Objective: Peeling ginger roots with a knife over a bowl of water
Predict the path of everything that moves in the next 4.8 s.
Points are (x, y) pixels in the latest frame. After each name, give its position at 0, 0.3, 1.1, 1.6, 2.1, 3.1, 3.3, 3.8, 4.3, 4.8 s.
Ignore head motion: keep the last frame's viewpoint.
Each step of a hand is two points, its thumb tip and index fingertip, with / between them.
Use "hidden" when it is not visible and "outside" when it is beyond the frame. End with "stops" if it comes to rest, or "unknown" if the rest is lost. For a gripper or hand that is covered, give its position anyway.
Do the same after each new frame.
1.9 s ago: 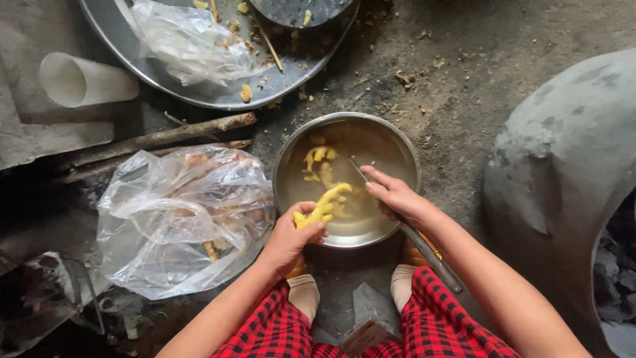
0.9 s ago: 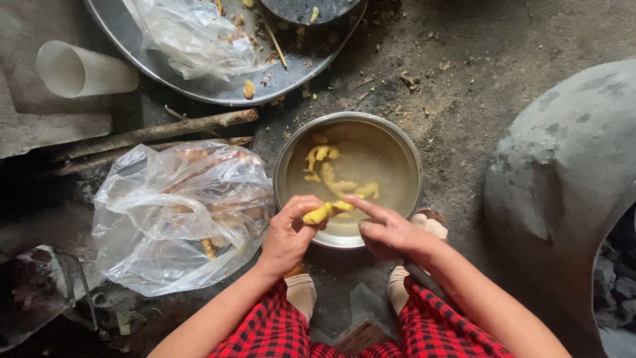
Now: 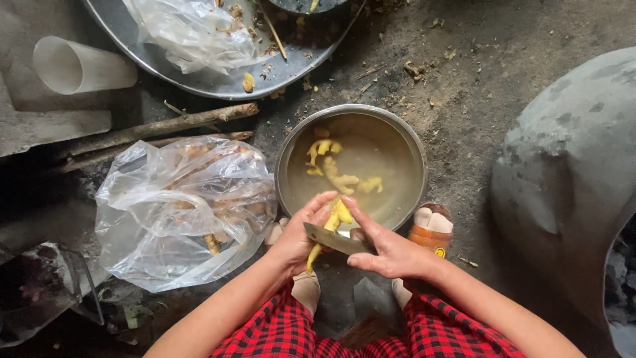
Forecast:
knobbly yellow ginger root: (332, 223) (328, 234) (329, 226) (335, 217) (341, 207) (343, 231) (346, 234) (339, 210) (333, 208) (332, 206)
knife with long dark handle: (358, 250) (357, 233) (362, 225) (364, 226) (358, 246) (374, 238) (411, 239) (378, 235) (419, 229) (383, 235)
left hand: (330, 208)/(336, 195) (333, 208)/(338, 204) (331, 211)/(344, 200) (328, 226)/(342, 196) (334, 243)/(343, 198) (334, 245)/(349, 242) (336, 240)/(352, 236) (341, 233)/(350, 205) (332, 231)/(341, 201) (330, 220)/(337, 196)
right hand: (353, 257)/(346, 196) (356, 250)/(344, 191) (355, 243)/(354, 196) (370, 237)/(356, 194) (362, 256)/(356, 193) (379, 245)/(360, 214) (398, 217)/(376, 212) (374, 230)/(354, 191) (387, 179)/(389, 154) (365, 220)/(344, 193)

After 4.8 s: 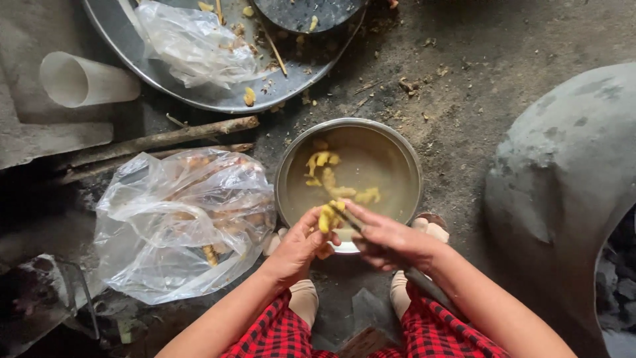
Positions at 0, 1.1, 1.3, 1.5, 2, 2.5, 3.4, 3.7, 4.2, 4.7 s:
knobbly yellow ginger root: (329, 216) (331, 236) (336, 227) (326, 220) (333, 233) (326, 226) (331, 225) (332, 225) (332, 235) (328, 258)
knife with long dark handle: (380, 244) (368, 234) (422, 245) (407, 236) (358, 242) (406, 249) (359, 235) (360, 236) (365, 240) (362, 246)
left hand: (328, 229)/(334, 206) (330, 245)/(333, 222) (330, 237)/(328, 214) (325, 238)/(320, 212) (330, 259)/(326, 258) (325, 245)/(324, 237) (325, 244)/(335, 229) (329, 243)/(334, 232) (325, 244)/(335, 221) (334, 242)/(349, 217)
right hand: (361, 229)/(341, 203) (367, 241)/(351, 205) (387, 208)/(378, 170) (369, 199)/(362, 181) (354, 251)/(340, 215) (372, 223)/(353, 200) (358, 243)/(347, 203) (357, 245)/(349, 201) (365, 254)/(353, 205) (365, 257)/(347, 218)

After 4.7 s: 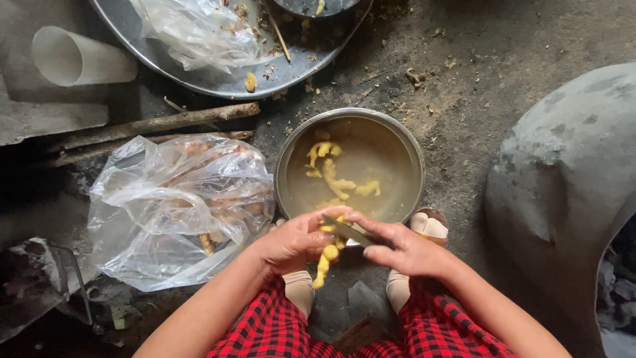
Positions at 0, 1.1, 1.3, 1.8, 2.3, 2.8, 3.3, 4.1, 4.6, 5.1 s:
knobbly yellow ginger root: (329, 251) (334, 239) (331, 236) (345, 221) (337, 251) (350, 182) (337, 202) (329, 234) (332, 247) (335, 201)
knife with long dark handle: (363, 240) (416, 241) (420, 248) (362, 248) (409, 257) (408, 231) (424, 258) (406, 257) (417, 243) (348, 225)
left hand: (335, 235)/(350, 210) (336, 243)/(331, 205) (334, 235)/(327, 200) (344, 246)/(345, 217) (335, 255)/(341, 239) (350, 173)/(347, 171) (335, 213)/(333, 200) (325, 246)/(329, 241) (322, 257)/(332, 245) (336, 223)/(343, 202)
right hand: (366, 251)/(349, 211) (390, 233)/(370, 203) (397, 237)/(376, 193) (361, 263)/(352, 205) (374, 237)/(358, 218) (369, 191)/(382, 164) (374, 219)/(364, 184) (373, 240)/(352, 207) (391, 217)/(372, 183) (348, 239)/(347, 183)

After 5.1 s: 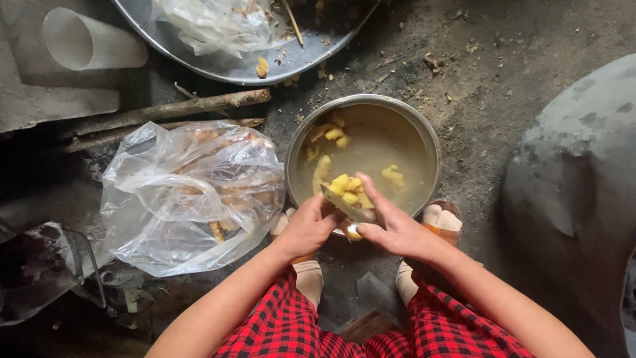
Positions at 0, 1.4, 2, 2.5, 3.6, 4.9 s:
knobbly yellow ginger root: (347, 191) (337, 191) (339, 199) (343, 201) (345, 200) (345, 216)
knife with long dark handle: (360, 216) (387, 223) (406, 246) (422, 223) (369, 224) (375, 232)
left hand: (348, 213)/(355, 192) (350, 208)/(337, 177) (351, 201)/(345, 196) (344, 200)/(342, 181) (346, 219)/(351, 201) (337, 231)/(343, 234)
right hand: (359, 230)/(360, 173) (376, 210)/(357, 177) (370, 214)/(350, 180) (381, 200)/(367, 164) (386, 227)/(374, 181) (371, 247)/(362, 198)

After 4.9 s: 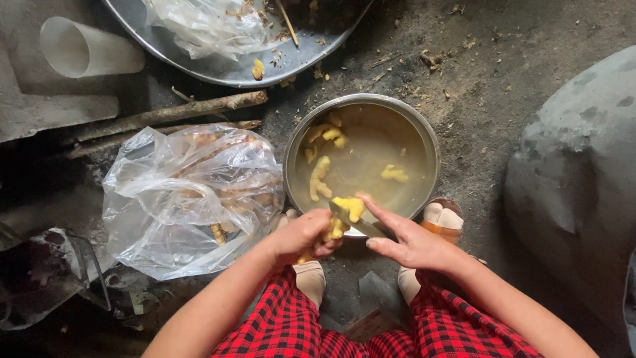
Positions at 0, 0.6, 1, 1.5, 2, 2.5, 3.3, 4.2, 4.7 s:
knobbly yellow ginger root: (343, 216) (328, 206) (344, 211) (351, 177) (345, 204) (334, 217) (330, 202) (331, 206) (341, 214)
knife with long dark handle: (373, 231) (394, 199) (378, 229) (386, 176) (402, 246) (393, 220) (387, 226) (394, 228) (388, 215)
left hand: (335, 230)/(341, 233) (321, 206)/(349, 207) (357, 229)/(357, 223) (337, 182)/(336, 173) (344, 222)/(342, 228) (332, 238)/(334, 241) (337, 214)/(334, 195) (341, 229)/(340, 219) (345, 233)/(343, 222)
right hand: (369, 246)/(360, 197) (387, 207)/(378, 168) (379, 232)/(357, 196) (378, 184)/(385, 150) (371, 225)/(357, 194) (387, 214)/(366, 184) (365, 205)/(344, 180) (366, 217)/(352, 179) (365, 212)/(359, 176)

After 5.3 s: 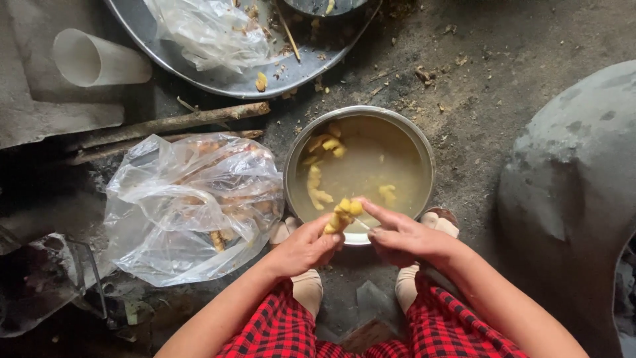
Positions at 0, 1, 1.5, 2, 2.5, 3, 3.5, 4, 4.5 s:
knobbly yellow ginger root: (342, 215) (333, 211) (343, 211) (340, 211) (340, 198) (330, 197) (329, 205) (342, 205) (344, 208)
knife with long dark handle: (373, 231) (378, 229) (369, 247) (368, 244) (372, 229) (411, 226) (409, 230) (359, 235) (368, 237)
left hand: (338, 236)/(347, 235) (341, 231)/(339, 221) (334, 232)/(356, 214) (332, 228)/(354, 215) (340, 222)/(350, 207) (325, 210)/(337, 201) (318, 207)/(345, 211) (335, 220)/(350, 222) (336, 220)/(341, 226)
right hand: (372, 245)/(360, 193) (380, 256)/(370, 196) (370, 262)/(367, 208) (370, 261)/(365, 210) (365, 247)/(365, 197) (388, 216)/(383, 177) (385, 216)/(375, 180) (355, 250)/(342, 210) (365, 255)/(364, 196)

